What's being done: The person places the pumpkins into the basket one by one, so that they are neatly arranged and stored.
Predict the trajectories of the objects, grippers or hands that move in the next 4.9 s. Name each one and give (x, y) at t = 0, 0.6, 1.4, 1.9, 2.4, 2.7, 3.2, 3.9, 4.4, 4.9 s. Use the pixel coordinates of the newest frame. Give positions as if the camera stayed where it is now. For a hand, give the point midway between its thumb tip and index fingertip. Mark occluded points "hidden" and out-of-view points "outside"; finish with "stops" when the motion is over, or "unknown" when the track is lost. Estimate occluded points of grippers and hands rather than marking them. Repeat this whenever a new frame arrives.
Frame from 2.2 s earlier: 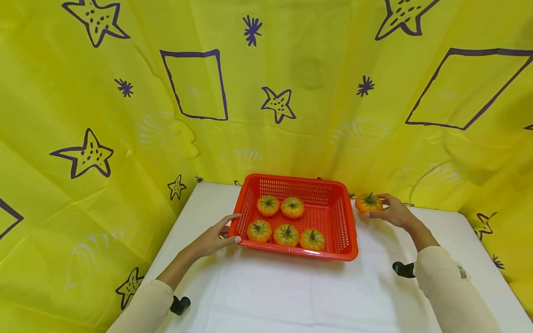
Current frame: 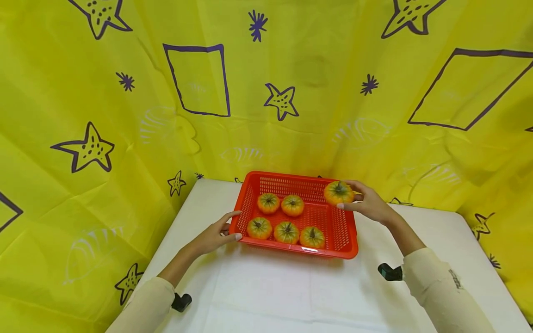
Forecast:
small orange pumpkin: (339, 193) (327, 196) (320, 199) (317, 202) (315, 204) stops
right hand: (345, 194) (332, 196) (325, 199) (322, 201) (320, 204) stops

